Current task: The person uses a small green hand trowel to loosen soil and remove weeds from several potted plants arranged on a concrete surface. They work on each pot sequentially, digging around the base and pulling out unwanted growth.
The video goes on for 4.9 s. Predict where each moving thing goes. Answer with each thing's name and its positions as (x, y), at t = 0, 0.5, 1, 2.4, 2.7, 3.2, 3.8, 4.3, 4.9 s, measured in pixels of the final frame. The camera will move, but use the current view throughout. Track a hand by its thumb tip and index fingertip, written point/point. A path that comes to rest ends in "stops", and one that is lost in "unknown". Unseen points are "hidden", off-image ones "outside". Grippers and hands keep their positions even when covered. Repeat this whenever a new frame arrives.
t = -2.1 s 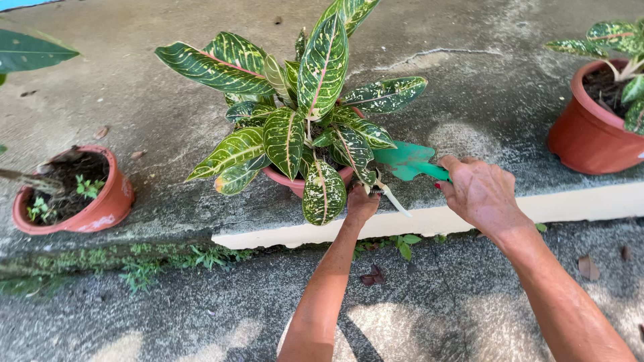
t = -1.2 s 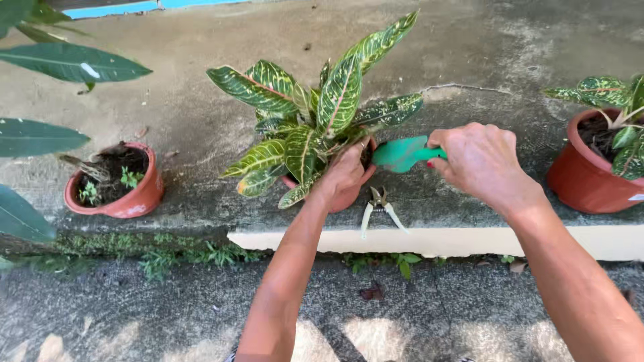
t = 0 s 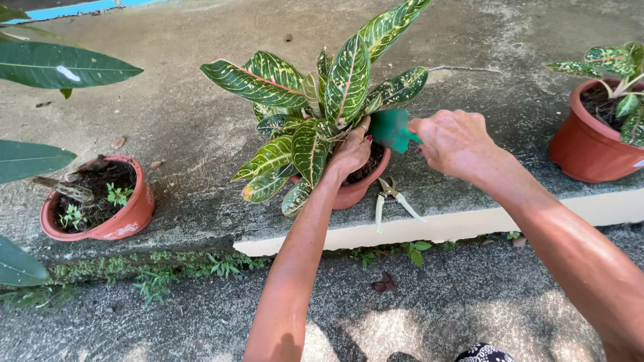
green hand trowel: (394, 131) (387, 132) (381, 128) (399, 140) (408, 144) (386, 161) (365, 173) (349, 178) (335, 179)
left hand: (363, 141)/(366, 115) (371, 141)/(367, 116) (374, 142)/(366, 116) (337, 164)/(345, 142) (325, 158)/(338, 147) (326, 161)/(335, 155) (333, 149)/(336, 149) (316, 163)/(347, 134) (290, 186)/(273, 167)
right hand: (428, 146)/(415, 132) (423, 155)/(402, 135) (408, 138)/(394, 130) (431, 131)/(429, 129) (443, 139)/(427, 124) (416, 155)/(412, 146) (400, 175)/(392, 164) (367, 183)/(367, 171) (375, 188)/(366, 182)

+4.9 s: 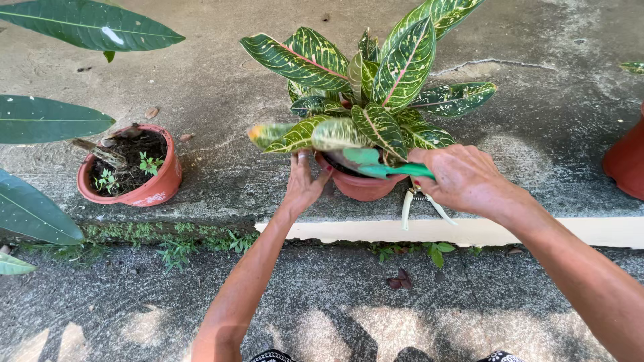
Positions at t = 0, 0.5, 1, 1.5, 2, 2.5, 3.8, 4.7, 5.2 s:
green hand trowel: (377, 166) (351, 168) (355, 165) (343, 160) (360, 168) (412, 154) (464, 77) (445, 139) (404, 78)
left hand: (325, 170)/(310, 148) (329, 158)/(333, 156) (330, 138)/(331, 135) (321, 145)/(322, 140) (318, 160)/(314, 153) (333, 170)/(332, 160) (348, 60)/(350, 39) (391, 105)/(361, 103) (385, 97)/(390, 84)
right hand: (420, 179)/(410, 172) (372, 184)/(368, 169) (381, 174)/(382, 166) (363, 164)/(365, 161) (388, 173)/(385, 159) (466, 146)/(475, 148) (494, 79)/(498, 71) (471, 151)/(452, 137) (446, 85)/(424, 73)

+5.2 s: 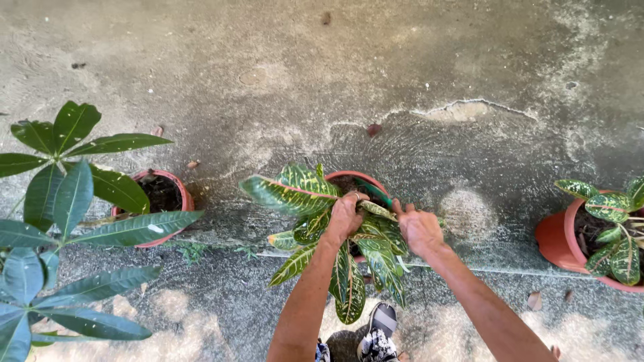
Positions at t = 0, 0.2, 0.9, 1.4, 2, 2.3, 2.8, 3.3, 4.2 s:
green hand trowel: (378, 195) (383, 196) (370, 202) (356, 187) (365, 191) (370, 195) (374, 202) (341, 189) (396, 216)
left hand: (361, 212)/(366, 199) (358, 219)/(363, 201) (355, 212)/(355, 203) (356, 224)/(359, 207) (353, 222)/(356, 207) (354, 226)/(354, 206) (351, 215)/(355, 202) (356, 221)/(351, 210) (384, 196)/(381, 182)
right hand: (410, 216)/(395, 195) (427, 216)/(404, 199) (401, 215)/(385, 199) (388, 198)/(369, 184) (391, 200)/(379, 187) (409, 204)/(396, 195) (406, 217)/(392, 202) (368, 198)/(357, 185) (414, 251)/(409, 218)

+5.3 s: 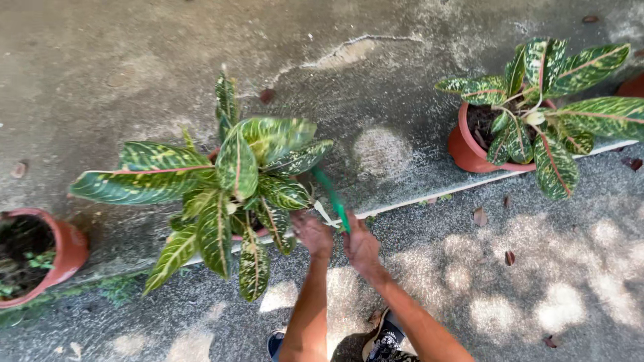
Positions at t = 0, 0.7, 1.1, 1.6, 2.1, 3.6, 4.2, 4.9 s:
green hand trowel: (330, 193) (347, 192) (425, 182) (564, 166) outside (593, 85) (592, 87) (621, 88)
white-handled pruning shears: (322, 213) (333, 201) (426, 212) (586, 300) hidden (631, 110) (620, 125) outside
left hand: (318, 223)/(298, 208) (327, 218)/(320, 217) (413, 216)/(410, 218) (536, 258)/(525, 242) (623, 191)/(628, 203) (526, 149)/(516, 135) (540, 149)/(529, 142) (543, 108)/(534, 104)
right hand: (349, 233)/(352, 208) (364, 224)/(366, 206) (443, 222)/(447, 207) (584, 218)/(575, 204) outside (628, 106)/(619, 92) (622, 114)/(613, 89) outside

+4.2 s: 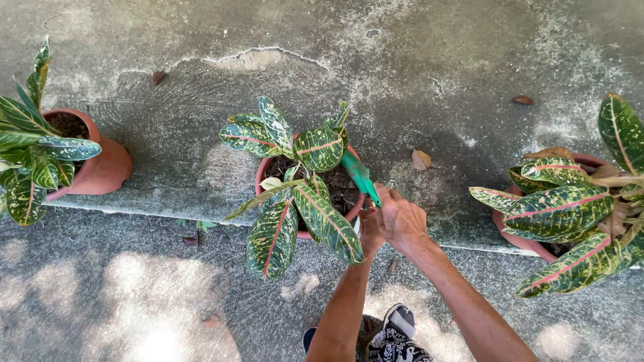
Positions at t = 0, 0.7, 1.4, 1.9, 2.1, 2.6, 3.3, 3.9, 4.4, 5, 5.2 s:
green hand trowel: (359, 175) (361, 186) (355, 194) (365, 197) (383, 187) (371, 180) (343, 208) (348, 213) (354, 205) (347, 208) (355, 213)
white-handled pruning shears: (358, 223) (376, 212) stops
left hand: (389, 218)/(382, 208) (345, 180)/(343, 172) (337, 161)/(334, 154) (343, 170)/(345, 164) (343, 170)/(344, 162) (331, 162)/(334, 164) (327, 165)/(328, 175) (325, 168)/(322, 184) stops
right hand: (379, 212)/(378, 184) (387, 226)/(384, 203) (375, 234)/(365, 207) (396, 235)/(388, 210) (407, 213)/(403, 198) (399, 193)/(393, 181) (375, 211)/(370, 203) (373, 218)/(367, 212) (372, 213)/(367, 207) (369, 212)/(365, 204) (379, 217)/(377, 211)

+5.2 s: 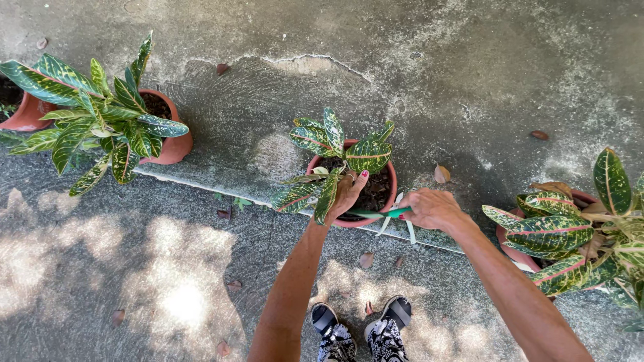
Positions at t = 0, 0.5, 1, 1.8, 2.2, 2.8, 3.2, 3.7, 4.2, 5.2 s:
green hand trowel: (381, 213) (383, 207) (387, 213) (389, 187) (377, 181) (380, 178) (356, 132) (366, 135) (347, 141) (307, 152)
left hand: (364, 173)/(355, 185) (367, 172)/(356, 171) (371, 211)/(356, 185) (289, 174)/(299, 171) (328, 184)/(318, 171) (324, 173)/(314, 164) (321, 156)/(313, 148) (328, 163)/(332, 161) (326, 161)/(329, 157) (325, 181)/(309, 180)
right hand: (402, 219)/(400, 213) (404, 212)/(399, 209) (409, 223)/(414, 219) (403, 218)/(408, 199) (397, 198)/(383, 181) (404, 193)/(391, 178) (393, 148)/(375, 137) (385, 137)/(369, 134) (362, 135)/(367, 142) (334, 131)/(336, 132)

